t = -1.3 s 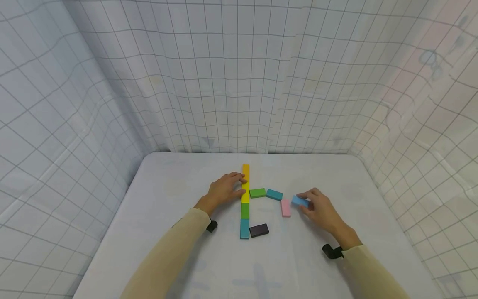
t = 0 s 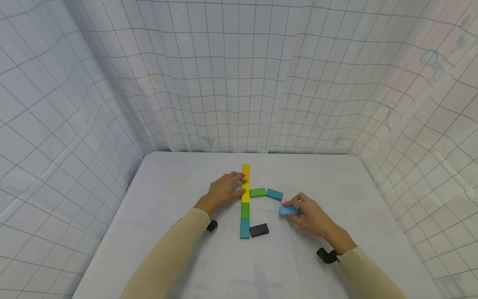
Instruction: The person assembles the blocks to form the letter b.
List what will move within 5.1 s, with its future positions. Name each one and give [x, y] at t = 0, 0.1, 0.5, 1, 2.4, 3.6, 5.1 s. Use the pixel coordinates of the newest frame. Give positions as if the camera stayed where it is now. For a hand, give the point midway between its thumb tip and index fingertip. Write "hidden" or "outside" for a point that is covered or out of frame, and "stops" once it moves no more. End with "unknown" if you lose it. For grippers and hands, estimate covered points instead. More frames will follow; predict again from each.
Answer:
light blue block: [288, 211] [288, 213] [284, 216] [281, 222] [276, 225] stops
right hand: [278, 212] [277, 213] [274, 218] [271, 223] [261, 228] [273, 206] [276, 208]

